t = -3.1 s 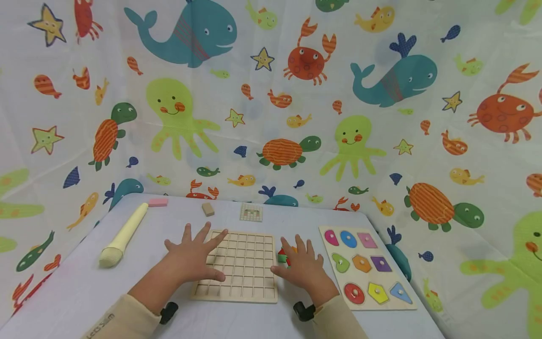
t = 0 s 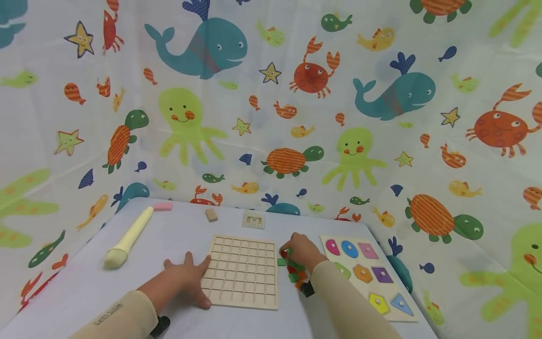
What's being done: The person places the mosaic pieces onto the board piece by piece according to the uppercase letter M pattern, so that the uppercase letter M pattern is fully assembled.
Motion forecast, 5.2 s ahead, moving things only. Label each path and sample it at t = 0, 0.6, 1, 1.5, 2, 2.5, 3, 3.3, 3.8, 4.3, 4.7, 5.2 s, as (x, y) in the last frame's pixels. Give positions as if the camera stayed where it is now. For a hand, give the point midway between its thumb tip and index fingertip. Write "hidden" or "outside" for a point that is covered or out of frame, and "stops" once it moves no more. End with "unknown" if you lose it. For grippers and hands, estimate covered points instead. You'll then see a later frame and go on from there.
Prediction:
red trapezoid mosaic tile: (285, 253) (285, 252) (285, 251) (281, 247) (263, 248) (244, 251) (229, 251) (223, 255) stops
right hand: (279, 258) (280, 258) (280, 255) (276, 252) (258, 252) (238, 256) (222, 256) (218, 259) (219, 258) (215, 261) (205, 271) (250, 263)

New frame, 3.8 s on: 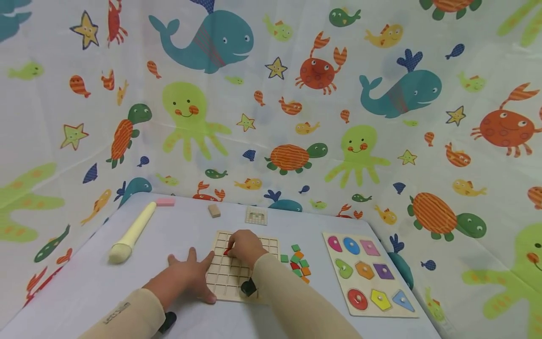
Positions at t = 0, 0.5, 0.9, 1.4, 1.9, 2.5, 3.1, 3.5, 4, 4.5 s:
green square mosaic tile: (285, 258) (285, 258) (285, 258) (285, 258) (285, 258) (284, 257) (284, 253) (284, 252) (272, 247) (248, 250)
right hand: (223, 254) (219, 257) (210, 267) (254, 259) (288, 254) (280, 262) (280, 259) (279, 258) (267, 253) (244, 255)

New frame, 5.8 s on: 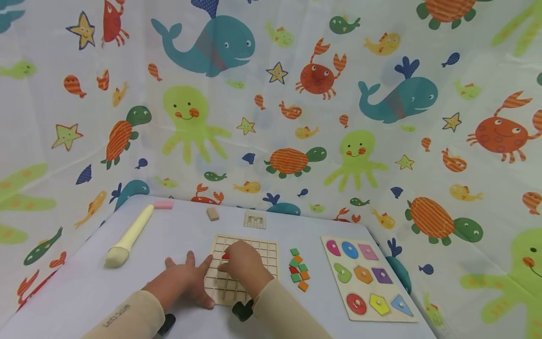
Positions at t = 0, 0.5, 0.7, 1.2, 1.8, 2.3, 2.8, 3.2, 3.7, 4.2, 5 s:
orange square mosaic tile: (303, 286) (303, 286) (303, 286) (303, 286) (303, 286) (302, 283) (300, 274) (283, 257) (251, 254) (243, 256) (245, 258)
right hand: (217, 266) (231, 269) (256, 268) (297, 285) (294, 287) (294, 289) (292, 278) (274, 262) (245, 261) (238, 258) (236, 262)

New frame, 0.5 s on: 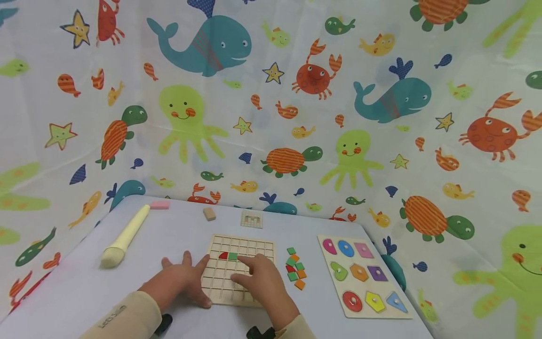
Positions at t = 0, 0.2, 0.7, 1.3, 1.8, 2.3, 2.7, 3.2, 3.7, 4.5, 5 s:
orange square mosaic tile: (300, 284) (300, 284) (300, 284) (300, 284) (299, 281) (296, 272) (280, 256) (248, 253) (240, 255) stops
right hand: (228, 269) (254, 267) (294, 283) (291, 286) (291, 287) (289, 276) (271, 261) (242, 261) (235, 258) (233, 261) (226, 266)

